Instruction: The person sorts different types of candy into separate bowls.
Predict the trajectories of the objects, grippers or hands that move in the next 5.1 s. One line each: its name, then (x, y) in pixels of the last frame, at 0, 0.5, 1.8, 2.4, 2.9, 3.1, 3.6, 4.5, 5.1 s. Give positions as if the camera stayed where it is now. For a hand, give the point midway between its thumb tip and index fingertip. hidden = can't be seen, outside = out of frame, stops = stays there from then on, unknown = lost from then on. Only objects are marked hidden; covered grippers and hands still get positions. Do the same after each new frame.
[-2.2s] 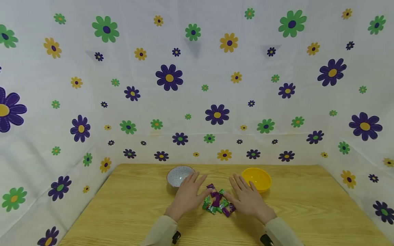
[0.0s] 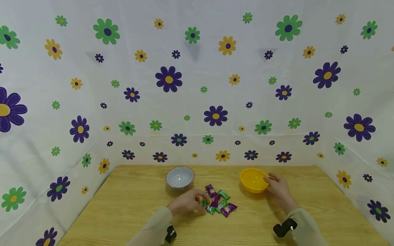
green wrapped candy: (211, 210) (211, 210) (209, 208) (210, 199) (220, 182) (226, 175) (239, 173) (255, 185) (255, 185)
left hand: (201, 202) (200, 203) (200, 204) (202, 196) (213, 181) (218, 175) (230, 172) (233, 173) (224, 175)

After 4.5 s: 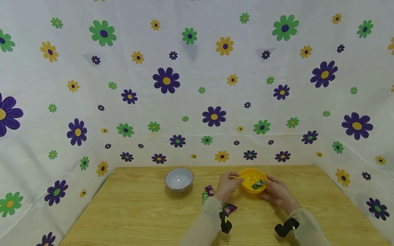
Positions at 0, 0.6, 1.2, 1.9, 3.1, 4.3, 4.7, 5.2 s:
left hand: (233, 173) (223, 175) (206, 186) (200, 191) (199, 195) (199, 200) stops

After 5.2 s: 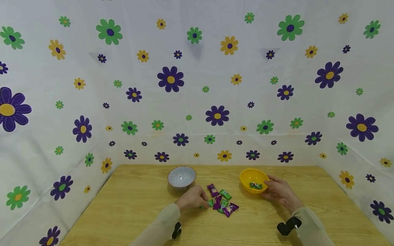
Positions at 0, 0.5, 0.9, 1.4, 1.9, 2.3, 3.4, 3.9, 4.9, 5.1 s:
green wrapped candy: (210, 203) (216, 195) (226, 182) (236, 174) (250, 175) (252, 183) stops
left hand: (202, 200) (209, 192) (218, 182) (229, 173) (241, 173) (241, 174) (218, 182) (218, 187) stops

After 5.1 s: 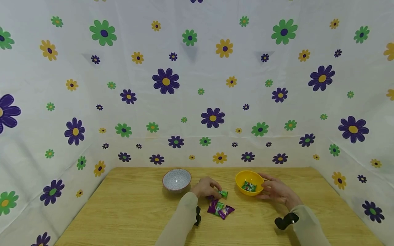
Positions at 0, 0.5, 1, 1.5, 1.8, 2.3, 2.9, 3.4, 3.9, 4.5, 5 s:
green wrapped candy: (223, 193) (223, 186) (232, 181) (242, 179) (246, 180) (252, 184) hidden hidden hidden hidden hidden
left hand: (214, 190) (215, 183) (223, 178) (232, 177) (235, 178) (238, 179) (227, 177) (218, 180) (211, 186) (212, 195) (212, 202)

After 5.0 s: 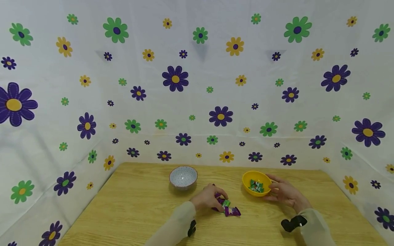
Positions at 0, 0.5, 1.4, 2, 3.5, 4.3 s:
green wrapped candy: (226, 204) (225, 203) (221, 194) (228, 188) (247, 177) (256, 183)
left hand: (218, 200) (218, 199) (216, 191) (219, 185) (237, 173) (237, 174)

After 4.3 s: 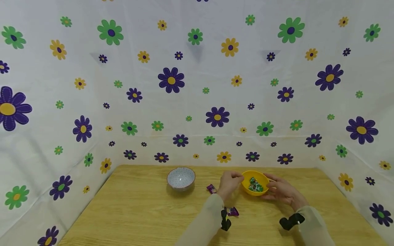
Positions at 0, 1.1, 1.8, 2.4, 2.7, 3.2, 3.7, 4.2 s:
left hand: (234, 174) (219, 173) (196, 169) (180, 165) (170, 165) (163, 166) (164, 171) (166, 172)
right hand: (255, 176) (256, 177) (256, 177) (258, 176) (259, 174) (247, 176) (234, 192) (226, 199)

